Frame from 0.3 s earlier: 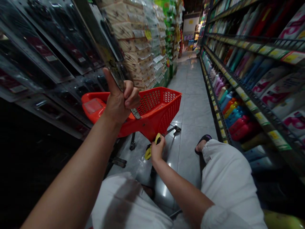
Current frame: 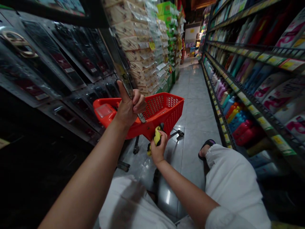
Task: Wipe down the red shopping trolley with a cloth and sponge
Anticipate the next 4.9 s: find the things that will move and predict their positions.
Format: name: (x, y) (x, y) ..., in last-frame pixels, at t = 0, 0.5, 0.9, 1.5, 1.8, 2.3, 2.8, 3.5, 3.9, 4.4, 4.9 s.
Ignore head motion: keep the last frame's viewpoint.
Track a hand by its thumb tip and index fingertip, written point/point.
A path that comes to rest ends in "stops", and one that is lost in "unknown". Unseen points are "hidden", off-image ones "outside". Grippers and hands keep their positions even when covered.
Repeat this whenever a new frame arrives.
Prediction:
red shopping trolley: (147, 120) (143, 120) (142, 120) (139, 124) (142, 130) (138, 132) (136, 131) (138, 132) (139, 132) (141, 129) (141, 125)
yellow and grey cleaning cloth with sponge: (155, 137) (159, 118) (160, 116) (140, 121) (113, 58) outside hidden outside (113, 62) (117, 80) (155, 116)
left hand: (117, 72)/(133, 104) (120, 75)/(132, 104) (116, 77)/(130, 105) (101, 95)/(125, 90) (103, 99)/(125, 92) (102, 98)/(127, 92) (101, 97)/(130, 91) (102, 96)/(127, 92) (102, 97)/(126, 95) (105, 99)/(127, 96) (119, 95)/(135, 91)
right hand: (154, 140)/(158, 130) (155, 127)/(150, 115) (160, 126)/(153, 114) (145, 132)/(136, 120) (119, 83)/(102, 64) (89, 34)/outside unknown

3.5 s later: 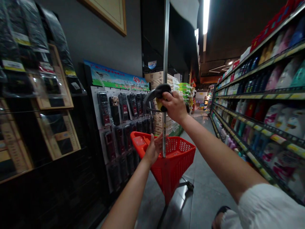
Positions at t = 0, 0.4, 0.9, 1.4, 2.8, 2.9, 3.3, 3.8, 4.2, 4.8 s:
red shopping trolley: (166, 160) (166, 161) (167, 160) (168, 156) (173, 154) stops
yellow and grey cleaning cloth with sponge: (163, 96) (165, 120) (162, 127) (175, 153) (173, 170) (176, 168) (177, 170) (189, 160) (184, 153) (176, 160)
left hand: (153, 133)/(165, 134) (152, 134)/(164, 135) (151, 134)/(164, 136) (160, 134)/(168, 133) (168, 133)/(172, 133) (168, 133)/(172, 133) (169, 132)/(172, 133) (170, 133)/(173, 134) stops
right hand: (165, 104)/(157, 102) (165, 135)/(159, 123) (165, 140)/(158, 131) (175, 164)/(170, 152) (171, 177)/(173, 161) (173, 179)/(173, 163) (176, 175)/(174, 165) (187, 158)/(183, 153) (185, 150)/(184, 146) (173, 151)/(173, 153)

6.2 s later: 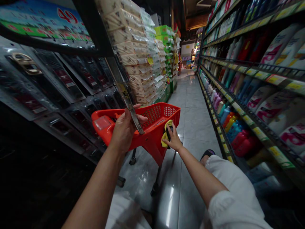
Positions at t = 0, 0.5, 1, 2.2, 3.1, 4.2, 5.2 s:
red shopping trolley: (145, 130) (144, 129) (148, 127) (149, 129) (147, 131) (151, 127) (141, 133)
yellow and grey cleaning cloth with sponge: (167, 133) (162, 143) (164, 136) (165, 131) (160, 146) (167, 151) (148, 132)
left hand: (129, 106)/(139, 106) (126, 107)/(136, 107) (128, 106)/(137, 105) (132, 104)/(141, 105) (131, 104)/(140, 104) (131, 104)/(142, 104) (113, 124)/(119, 133)
right hand: (164, 139)/(167, 125) (160, 144)/(164, 136) (163, 136)/(168, 130) (164, 139)/(163, 128) (157, 156)/(158, 141) (164, 151)/(166, 143) (153, 141)/(145, 131)

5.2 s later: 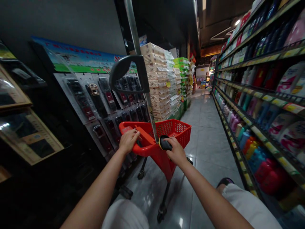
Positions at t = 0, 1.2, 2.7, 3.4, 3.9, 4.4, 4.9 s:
red shopping trolley: (159, 143) (165, 141) (167, 141) (165, 141) (165, 141) (164, 142) (164, 143)
yellow and grey cleaning cloth with sponge: (165, 143) (195, 141) (184, 133) (180, 137) (196, 120) (175, 129) (180, 127)
left hand: (140, 132)/(142, 141) (170, 132)/(170, 134) (162, 133)/(159, 138) (159, 132)/(157, 141) (159, 131)/(155, 139) (159, 134)/(156, 140) (160, 139)/(160, 140)
right hand: (168, 152)/(162, 142) (194, 146)/(193, 135) (184, 137)/(182, 131) (179, 143)/(177, 136) (193, 120)/(197, 120) (175, 132)/(175, 130) (177, 127)/(176, 126)

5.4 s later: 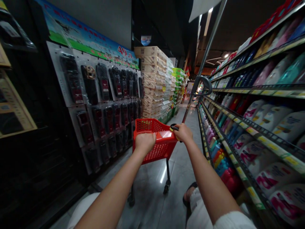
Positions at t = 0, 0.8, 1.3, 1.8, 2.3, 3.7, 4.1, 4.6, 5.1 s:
yellow and grey cleaning cloth with sponge: (174, 128) (183, 136) (190, 135) (174, 139) (168, 139) (174, 132) (178, 133) (183, 137) (181, 140)
left hand: (152, 136)/(151, 139) (155, 135)/(152, 138) (160, 133)/(153, 140) (164, 137)/(159, 141) (149, 134)/(151, 141) (160, 140)/(160, 144) (161, 139)/(161, 144) (151, 137)/(153, 138) (152, 141)/(155, 139)
right hand: (173, 130)/(171, 128) (182, 137)/(183, 133) (190, 133)/(191, 132) (172, 141)/(172, 137) (168, 142)/(167, 138) (173, 135)/(172, 134) (176, 137)/(175, 134) (182, 137)/(183, 135) (178, 142)/(179, 139)

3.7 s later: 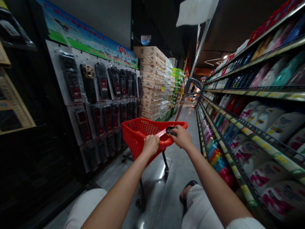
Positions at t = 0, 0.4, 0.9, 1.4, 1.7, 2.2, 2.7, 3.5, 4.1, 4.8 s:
red shopping trolley: (147, 139) (148, 139) (149, 139) (150, 140) (150, 139) (149, 142) (150, 145) (153, 144) (150, 148) (151, 156)
yellow and grey cleaning cloth with sponge: (171, 131) (175, 132) (180, 136) (178, 139) (179, 140) (187, 142) (190, 141) (193, 132) (180, 141) (188, 136)
left hand: (157, 139)/(158, 143) (158, 138)/(158, 143) (148, 136)/(151, 137) (150, 140)/(152, 138) (152, 141)/(154, 138) (160, 142)/(160, 139) (150, 143)/(151, 137) (150, 146)/(149, 149) (151, 153)/(150, 156) (167, 163)/(167, 167)
right hand: (170, 134)/(169, 133) (173, 136)/(172, 134) (179, 137)/(180, 134) (175, 141)/(175, 139) (176, 142)/(177, 139) (182, 145)/(182, 141) (186, 145)/(186, 139) (192, 134)/(192, 132) (180, 147)/(178, 141) (182, 139)/(187, 135)

